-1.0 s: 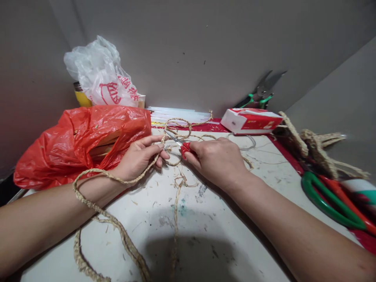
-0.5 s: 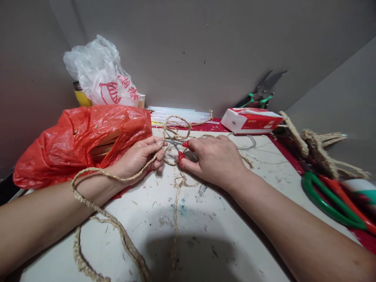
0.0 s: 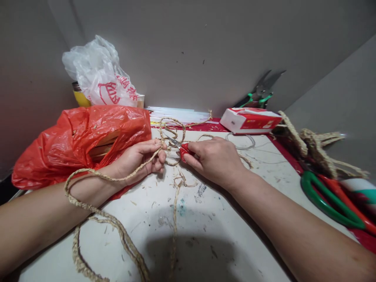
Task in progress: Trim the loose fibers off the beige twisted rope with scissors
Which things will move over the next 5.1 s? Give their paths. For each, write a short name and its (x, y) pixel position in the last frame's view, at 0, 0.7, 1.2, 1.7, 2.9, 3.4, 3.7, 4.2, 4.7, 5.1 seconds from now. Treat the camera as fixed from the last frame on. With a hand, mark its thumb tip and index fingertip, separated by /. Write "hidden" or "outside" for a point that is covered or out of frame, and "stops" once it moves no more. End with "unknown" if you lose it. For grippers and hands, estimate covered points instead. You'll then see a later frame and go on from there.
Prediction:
small red-handled scissors: (181, 147) (182, 147) (181, 148) (181, 151) (183, 149) (182, 150) (192, 139) (214, 119) (216, 108) (211, 110)
beige twisted rope: (156, 154) (157, 154) (158, 154) (158, 154) (156, 156) (155, 156) (155, 153) (168, 149) (180, 164) (178, 164)
left hand: (161, 147)/(162, 152) (164, 145)/(164, 149) (165, 150)/(167, 146) (165, 150)/(167, 142) (166, 148)/(169, 149) (164, 148)/(166, 147) (164, 148)/(167, 141) (174, 156)/(171, 152) (183, 170)/(175, 179) (184, 170)/(173, 174)
right hand: (183, 154)/(188, 155) (185, 154)/(190, 155) (184, 157)/(193, 159) (185, 161)/(191, 158) (186, 157)/(194, 159) (186, 157)/(196, 158) (190, 145)/(197, 154) (201, 119)/(197, 126) (208, 120)/(218, 109) (203, 122)/(212, 111)

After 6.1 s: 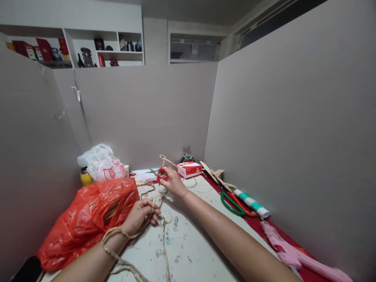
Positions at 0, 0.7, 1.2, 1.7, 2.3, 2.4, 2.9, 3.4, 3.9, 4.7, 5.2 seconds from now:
small red-handled scissors: (159, 174) (163, 175) (166, 171) (164, 174) (160, 179) (165, 176) (159, 204) (164, 207) stops
beige twisted rope: (154, 205) (157, 205) (156, 206) (154, 205) (154, 204) (153, 203) (145, 211) (149, 210) stops
left hand: (155, 210)/(154, 209) (160, 206)/(163, 208) (158, 205)/(163, 205) (157, 203)/(162, 200) (159, 203)/(159, 204) (157, 201)/(156, 203) (153, 199)/(151, 200) (155, 200)/(153, 200) (154, 200)/(152, 198) (154, 199)/(151, 199) (155, 202)/(154, 198)
right hand: (159, 180)/(159, 174) (162, 179)/(164, 174) (164, 175)/(166, 171) (161, 179)/(163, 174) (160, 184)/(161, 180) (162, 179)/(163, 178) (161, 209)/(167, 207) (166, 213)/(174, 210) stops

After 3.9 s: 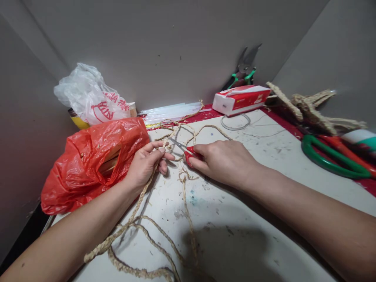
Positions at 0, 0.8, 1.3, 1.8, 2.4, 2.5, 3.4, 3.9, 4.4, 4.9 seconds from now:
small red-handled scissors: (186, 151) (183, 152) (183, 154) (189, 147) (192, 140) (197, 135) (196, 137) (192, 139) (185, 150) (185, 149)
beige twisted rope: (159, 161) (157, 159) (160, 161) (161, 160) (163, 160) (165, 160) (181, 158) (176, 159) (163, 157) (164, 158)
left hand: (168, 149)/(164, 146) (167, 147)/(162, 148) (168, 152)/(167, 145) (169, 151)/(168, 144) (169, 153)/(167, 148) (172, 155)/(170, 151) (183, 161)/(185, 159) (181, 158)/(182, 156) (168, 150)/(169, 139) (168, 151)/(170, 138)
right hand: (189, 158)/(198, 161) (188, 159)/(197, 160) (187, 161)/(196, 159) (191, 153)/(199, 153) (189, 145)/(199, 156) (187, 142)/(202, 156) (183, 148)/(191, 156) (186, 151)/(191, 158) (189, 159)/(195, 155) (189, 156)/(196, 155)

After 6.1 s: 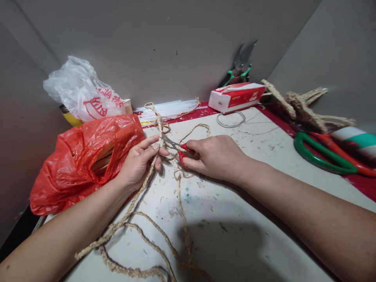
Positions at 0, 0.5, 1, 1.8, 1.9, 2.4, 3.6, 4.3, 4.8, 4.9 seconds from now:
small red-handled scissors: (180, 150) (181, 147) (181, 148) (182, 145) (180, 147) (181, 146) (181, 146) (182, 144) (184, 142) (186, 138)
right hand: (183, 156)/(189, 154) (185, 152)/(194, 152) (185, 153)/(192, 153) (185, 151)/(193, 151) (184, 153)/(192, 150) (185, 152)/(192, 151) (185, 153)/(193, 150) (185, 151)/(193, 152) (187, 147)/(193, 150) (188, 144)/(193, 150)

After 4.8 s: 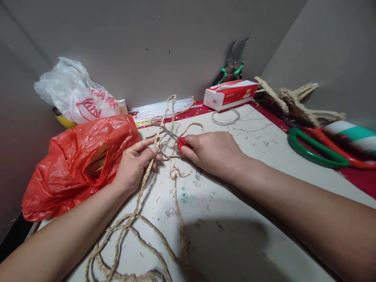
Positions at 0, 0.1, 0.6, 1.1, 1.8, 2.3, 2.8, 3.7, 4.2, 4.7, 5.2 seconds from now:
small red-handled scissors: (179, 141) (181, 137) (192, 122) (185, 127) (183, 130) (174, 147) (176, 144) (177, 142) (176, 142) (174, 145) (172, 151)
beige twisted rope: (153, 157) (153, 156) (168, 161) (169, 162) (161, 155) (155, 153) (154, 153) stops
left hand: (159, 148)/(157, 141) (159, 148)/(157, 141) (174, 163)/(175, 155) (174, 161)/(173, 160) (165, 154)/(166, 147) (158, 148)/(157, 139) (158, 148)/(157, 140) (156, 147)/(156, 138) stops
right hand: (182, 146)/(188, 149) (182, 143)/(188, 149) (179, 131)/(188, 142) (172, 140)/(181, 149) (176, 142)/(190, 151) (177, 154)/(183, 147) (180, 150)/(189, 151) (180, 147)/(187, 149) (180, 147)/(188, 149) (179, 150)/(186, 152) (176, 157)/(185, 154)

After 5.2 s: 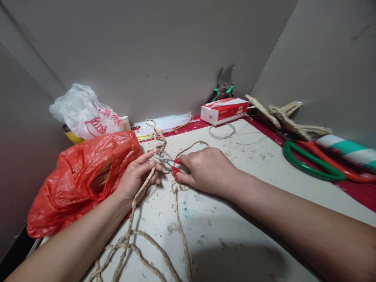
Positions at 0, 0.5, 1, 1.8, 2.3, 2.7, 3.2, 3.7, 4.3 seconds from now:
small red-handled scissors: (173, 165) (175, 160) (175, 161) (175, 158) (175, 157) (174, 162) (175, 160) (173, 164) (173, 164)
left hand: (157, 162)/(159, 152) (156, 163)/(157, 153) (156, 166)/(158, 151) (156, 167)/(159, 151) (157, 169)/(162, 157) (161, 162)/(161, 162) (157, 160)/(151, 162) (160, 163)/(152, 160) (161, 165)/(154, 160)
right hand: (177, 171)/(186, 168) (178, 165)/(186, 166) (179, 166)/(186, 166) (178, 164)/(185, 163) (179, 163)/(186, 165) (177, 168)/(187, 170) (178, 167)/(184, 168) (177, 170)/(186, 163) (176, 170)/(186, 164)

